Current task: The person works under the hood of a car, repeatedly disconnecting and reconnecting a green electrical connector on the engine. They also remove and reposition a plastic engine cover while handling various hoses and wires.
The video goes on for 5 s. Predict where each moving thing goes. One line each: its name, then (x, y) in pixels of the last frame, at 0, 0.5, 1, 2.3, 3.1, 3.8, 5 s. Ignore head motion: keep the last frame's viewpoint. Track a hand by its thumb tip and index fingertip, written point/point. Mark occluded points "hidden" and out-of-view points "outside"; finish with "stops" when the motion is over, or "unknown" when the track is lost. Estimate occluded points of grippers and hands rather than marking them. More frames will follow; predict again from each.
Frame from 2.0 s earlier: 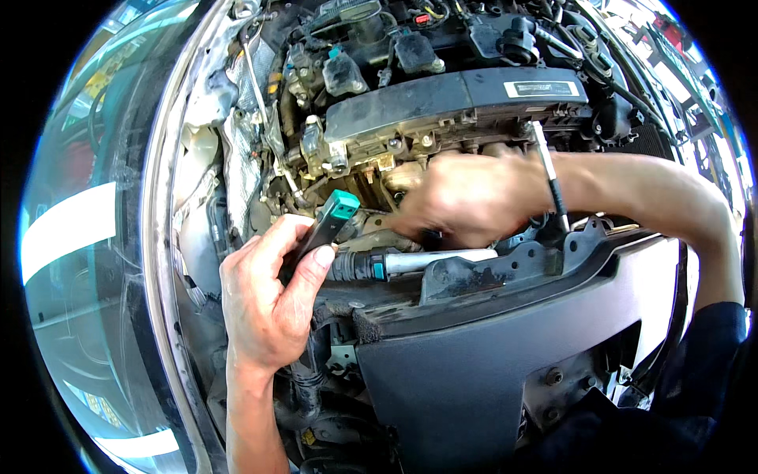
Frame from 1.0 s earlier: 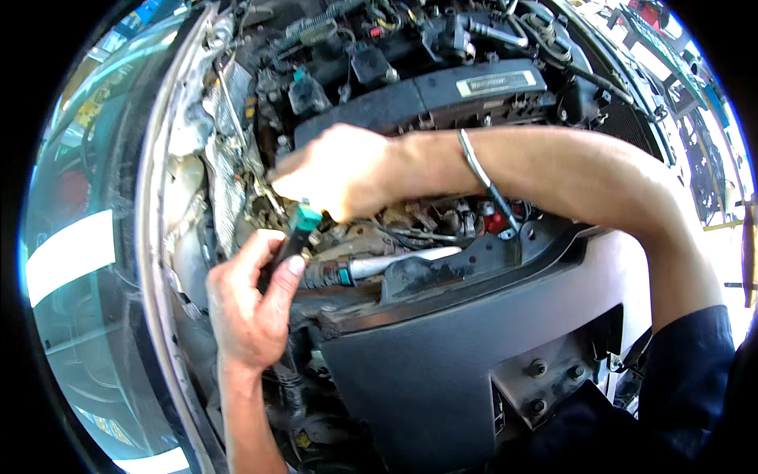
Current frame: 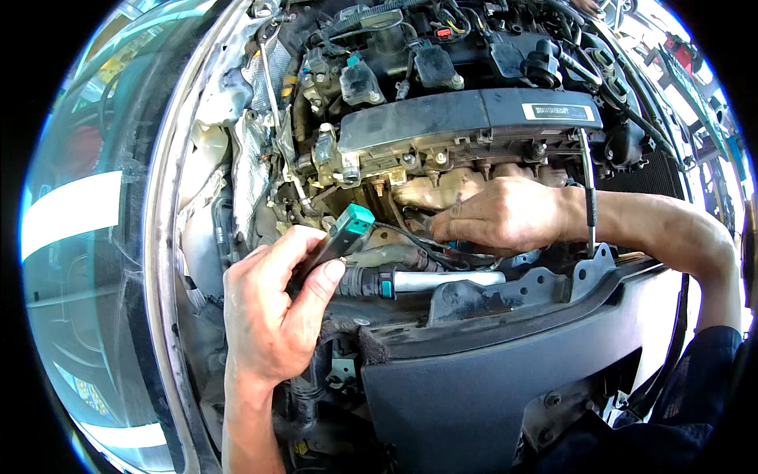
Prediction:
black work light with green end cap: (336, 243) (333, 237) (331, 238) (343, 228) (328, 237) (328, 241) (343, 258)
left hand: (339, 262)/(327, 255) (337, 257)/(327, 253) (338, 256)/(326, 251) (345, 253)/(335, 243) (336, 255)/(325, 253) (334, 261)/(330, 252) (351, 272)/(339, 246)
right hand: (478, 243)/(452, 231) (375, 213)/(365, 193) (455, 259)/(434, 247) (441, 259)/(407, 251) (452, 268)/(425, 255) (366, 200)/(356, 185) (451, 267)/(437, 247)

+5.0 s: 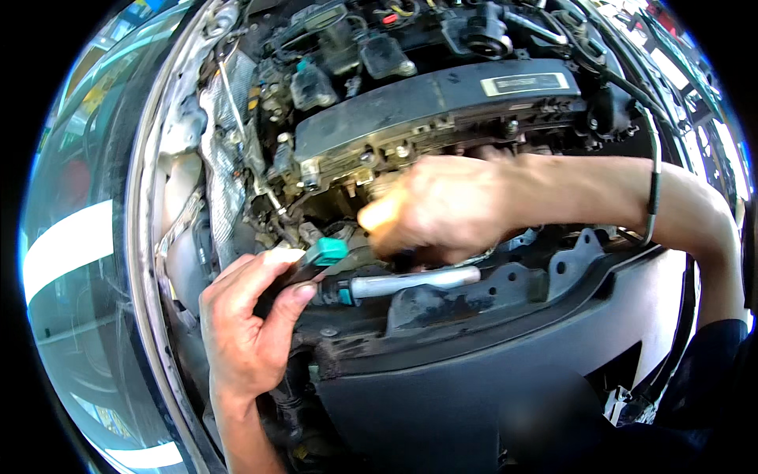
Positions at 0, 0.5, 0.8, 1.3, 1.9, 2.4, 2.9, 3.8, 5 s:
black work light with green end cap: (303, 269) (343, 249) (358, 222) (333, 208) (471, 230) hidden hidden hidden (473, 213)
ratchet wrench with blue handle: hidden (351, 231) (362, 241) (364, 239) (405, 240) (387, 221) (369, 203) (388, 221) (377, 223)
left hand: (313, 283)/(299, 258) (329, 265)/(326, 240) (361, 237)/(360, 221) (358, 231)/(349, 228) (412, 260)/(368, 269) (387, 238)/(365, 240) (358, 224)/(345, 194) (390, 252)/(351, 245) (373, 243)/(347, 219)
right hand: (421, 265)/(404, 245) (364, 242)/(359, 220) (388, 240)/(379, 222) (357, 233)/(337, 205) (489, 252)/(491, 240) (492, 199)/(489, 195) (495, 211)/(457, 201) (487, 206)/(480, 195) (486, 236)/(472, 221)

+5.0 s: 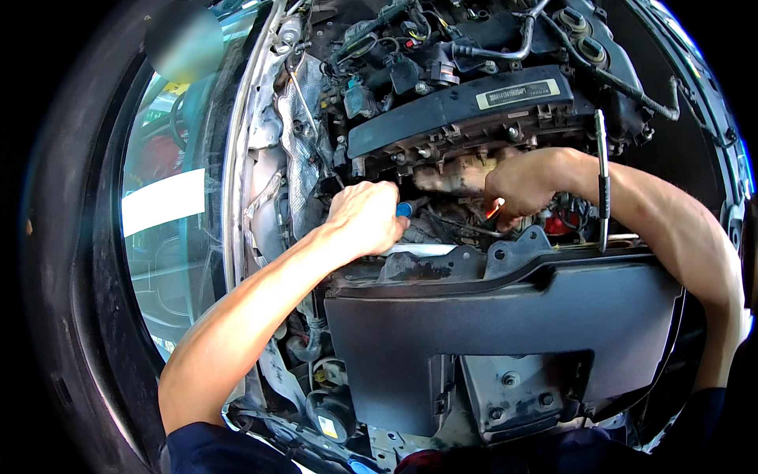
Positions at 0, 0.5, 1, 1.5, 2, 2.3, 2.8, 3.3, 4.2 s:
black work light with green end cap: (494, 209) (481, 201) (473, 198) (491, 203) (498, 206) (480, 207) (492, 211) (495, 213) (502, 213)
ratchet wrench with blue handle: (405, 210) (395, 201) (410, 197) (401, 196) (418, 219) (416, 209) (412, 193) (423, 207) (444, 232)
left hand: (400, 225)/(384, 205) (391, 221)/(371, 202) (410, 213)/(389, 212) (390, 208)/(379, 208) (415, 224)/(391, 229) (415, 219)/(400, 229) (408, 194)/(392, 201) (434, 224)/(412, 229) (447, 238)/(424, 237)
right hand: (500, 230)/(496, 216) (498, 222)/(467, 192) (492, 213)/(460, 193) (498, 226)/(490, 211) (503, 222)/(496, 208) (490, 222)/(480, 206) (505, 229)/(499, 215) (514, 223)/(511, 214) (527, 219)/(527, 212)

